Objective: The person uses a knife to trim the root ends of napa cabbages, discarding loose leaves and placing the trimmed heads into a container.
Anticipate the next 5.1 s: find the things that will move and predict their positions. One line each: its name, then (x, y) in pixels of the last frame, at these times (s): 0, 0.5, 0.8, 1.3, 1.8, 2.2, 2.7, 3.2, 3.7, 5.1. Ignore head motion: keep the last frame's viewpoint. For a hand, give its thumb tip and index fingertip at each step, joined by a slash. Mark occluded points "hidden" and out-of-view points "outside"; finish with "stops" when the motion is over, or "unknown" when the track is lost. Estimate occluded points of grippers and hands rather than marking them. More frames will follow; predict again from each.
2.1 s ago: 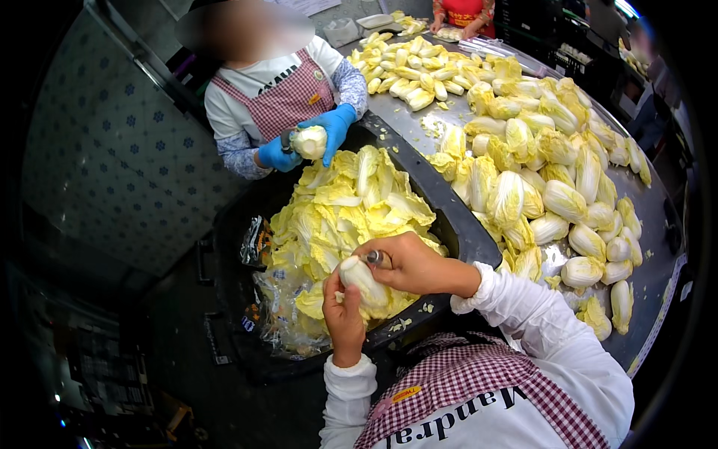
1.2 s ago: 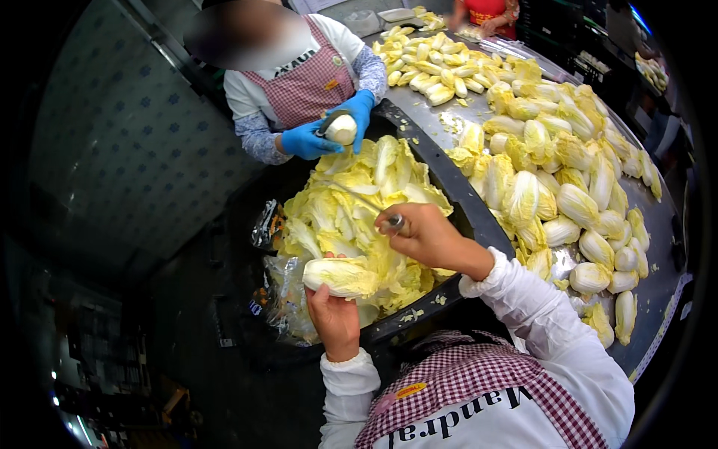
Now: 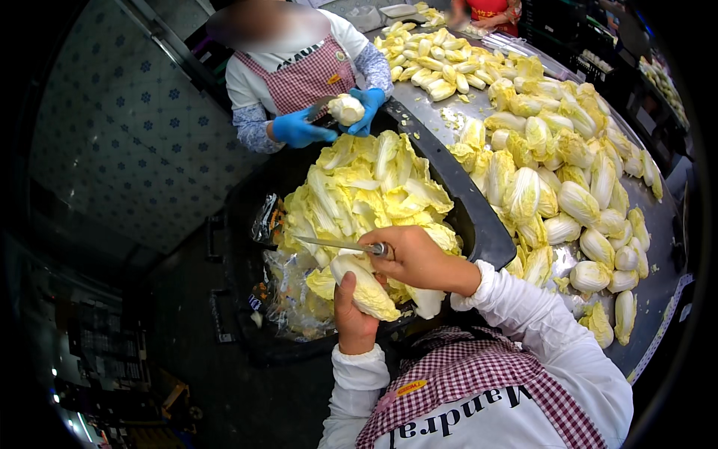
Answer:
knife with wooden handle: (348, 245) (352, 242) (380, 286) (421, 263) (346, 313) (343, 316) (346, 272) (332, 310) (341, 257) (386, 260)
small napa cabbage: (366, 287) (356, 286) (345, 289) (323, 291) (347, 291) (348, 292) (337, 303) (338, 302) (355, 306) (361, 272)
left hand: (340, 274)/(353, 252) (314, 275)/(347, 251) (311, 274)/(340, 256) (335, 279)/(320, 267) (364, 288)/(343, 273) (372, 290)/(343, 279) (352, 298)/(329, 286) (360, 300)/(328, 287) (391, 305)/(344, 284) (349, 292)/(331, 259)
right hand: (373, 260)/(365, 244) (366, 266)/(365, 249) (404, 297)/(400, 276) (431, 273)/(419, 256) (394, 299)/(388, 279) (389, 305)/(388, 283) (389, 268)/(395, 253) (378, 299)/(383, 279) (358, 287)/(352, 273) (371, 272)/(364, 235)

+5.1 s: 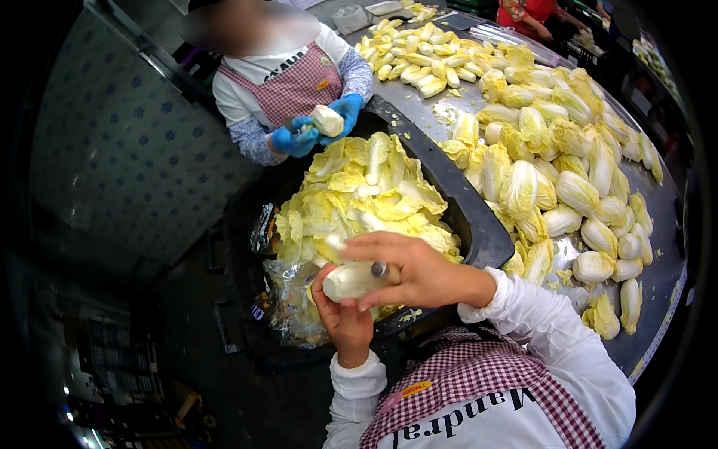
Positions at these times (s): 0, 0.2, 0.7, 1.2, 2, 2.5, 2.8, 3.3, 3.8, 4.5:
knife with wooden handle: (377, 269) (374, 230) (381, 209) (423, 249) (447, 248) (367, 241) (357, 265) (374, 217) (388, 219) (393, 203)
small napa cabbage: (353, 282) (349, 283) (327, 306) (404, 270) (411, 259) (373, 279) (346, 271) (338, 279) (351, 270) (396, 285)
left hand: (344, 302)/(324, 269) (324, 305)/(315, 269) (278, 305)/(302, 279) (366, 292)/(391, 241) (381, 257)/(391, 238) (343, 273)/(359, 256) (305, 277)/(336, 253) (282, 277)/(322, 258) (300, 257)/(304, 247) (387, 295)/(410, 275)
right hand: (362, 282)/(352, 246) (371, 269)/(376, 255) (382, 251)/(380, 232) (418, 286)/(415, 249) (429, 259)/(424, 235) (382, 269)/(376, 248) (359, 290)/(348, 251) (380, 264)/(373, 240) (388, 240)/(395, 215) (410, 236)/(408, 212)

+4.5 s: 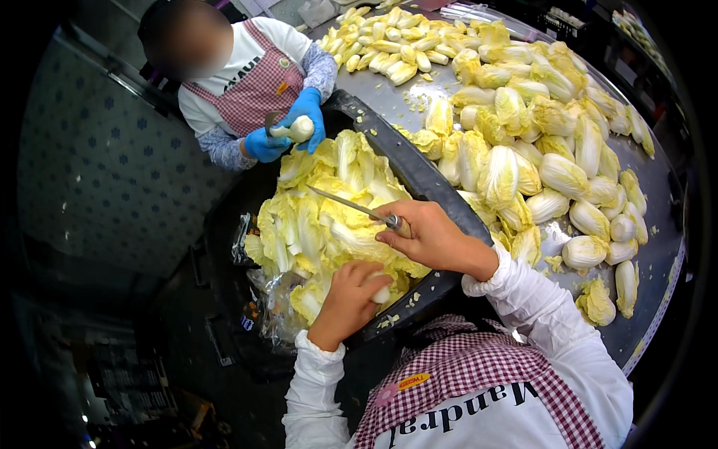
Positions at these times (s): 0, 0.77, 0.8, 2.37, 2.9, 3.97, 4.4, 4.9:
knife with wooden handle: (361, 209) (352, 240) (356, 234) (569, 262) (600, 268) (593, 277) (589, 244) (378, 292)
small napa cabbage: (376, 288) (335, 271) (334, 271) (465, 124) hidden hidden hidden hidden
plump napa cabbage: (525, 247) (525, 247) (525, 247) (525, 247) (525, 247) (505, 271) (547, 252) (381, 278)
left hand: (368, 299)/(388, 278) (321, 281)/(319, 252) (321, 282)/(319, 253) (463, 103)/(463, 109) (427, 68)/(422, 59) (492, 262)/(517, 274) (530, 267)/(557, 239) (418, 300)/(386, 262)
right hand: (382, 242)/(379, 216) (362, 289)/(348, 258) (361, 287)/(348, 259) (558, 271)/(558, 264) (582, 265)/(581, 262) (568, 293)/(573, 292) (571, 282)/(582, 270) (434, 292)/(435, 274)

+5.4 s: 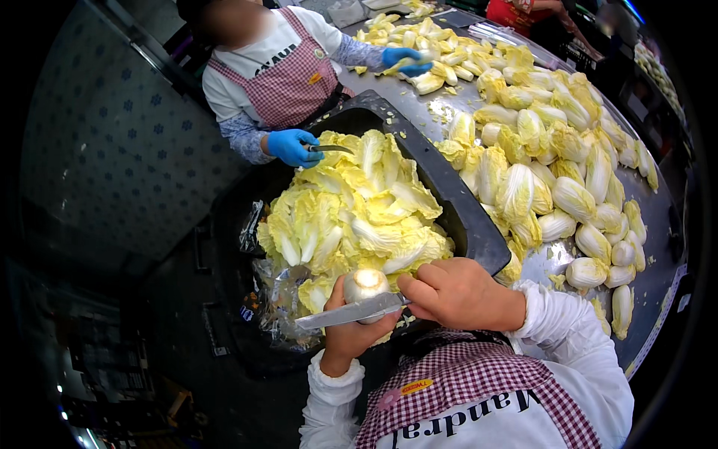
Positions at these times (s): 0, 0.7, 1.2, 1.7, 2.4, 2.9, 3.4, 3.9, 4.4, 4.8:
knife with wooden handle: (357, 311) (376, 264) (343, 261) (355, 267) (344, 229) (343, 281) (322, 263) (352, 280) (345, 330) (353, 258)
plump napa cabbage: (366, 292) (330, 323) (346, 313) (345, 303) (315, 306) (340, 291) (321, 320) (336, 300) (340, 299) (351, 306)
left hand: (400, 311)/(371, 282) (370, 336)/(331, 306) (366, 324)/(339, 285) (371, 310)/(341, 282) (310, 324)/(280, 295) (363, 293)/(326, 266) (311, 317)/(292, 282) (359, 311)/(327, 277) (365, 296)/(329, 281) (368, 310)/(339, 280)
right hand: (414, 309)/(411, 286) (419, 267)/(420, 255) (366, 305)/(352, 277) (365, 293)/(346, 267) (364, 254)/(363, 212) (362, 293)/(350, 269) (349, 276)/(335, 232) (361, 308)/(340, 274) (367, 307)/(341, 274) (362, 292)/(347, 271)

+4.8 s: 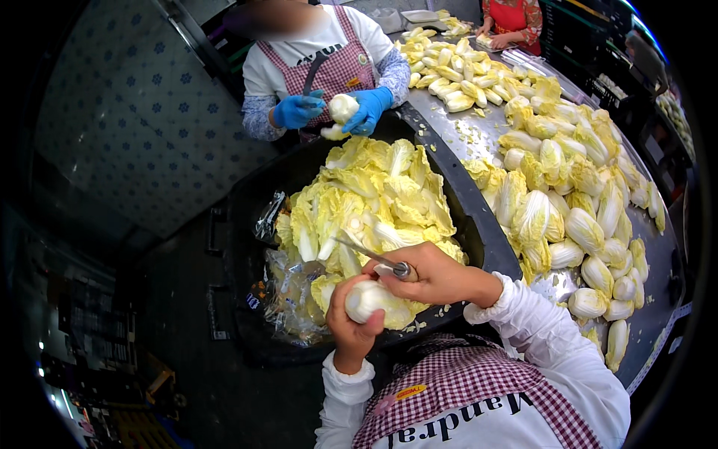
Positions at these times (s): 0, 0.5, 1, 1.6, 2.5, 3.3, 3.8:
knife with wooden handle: (378, 257) (381, 238) (385, 265) (345, 290) (400, 277) (389, 263) (395, 234)
plump napa cabbage: (372, 303) (372, 294) (361, 297) (335, 297) (368, 306) (373, 302) (342, 298)
left hand: (386, 309)/(360, 277) (376, 289)/(348, 270) (378, 309)/(345, 276) (333, 310)/(310, 280) (342, 314)/(335, 272) (363, 308)/(345, 271) (336, 306)/(309, 282)
right hand: (383, 291)/(370, 269) (378, 274)/(372, 266) (379, 278)/(363, 258) (360, 312)/(348, 277) (385, 310)/(370, 273) (393, 294)/(380, 267) (406, 263)/(398, 230)

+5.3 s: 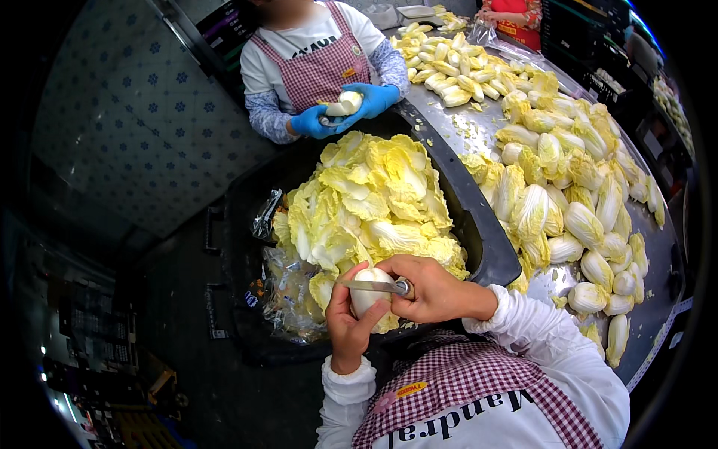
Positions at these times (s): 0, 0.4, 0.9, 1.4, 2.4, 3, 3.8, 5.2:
knife with wooden handle: (377, 286) (391, 241) (407, 200) (353, 274) (384, 245) (348, 217) (393, 258) (587, 351)
plump napa cabbage: (371, 294) (354, 303) (325, 281) (355, 294) (346, 281) (317, 275) (345, 271) hidden
left hand: (388, 304)/(363, 265) (340, 298)/(335, 264) (287, 289)/(284, 263) (372, 305)/(339, 266) (362, 284)/(339, 250) (291, 292)/(283, 253) (331, 268)/(335, 237) (599, 183)/(600, 186)
right hand: (393, 302)/(378, 273) (403, 280)/(385, 262) (411, 230)/(411, 200) (380, 300)/(366, 273) (384, 271)/(367, 236) (356, 266)/(353, 244) (378, 277)/(378, 268) (571, 363)/(589, 355)

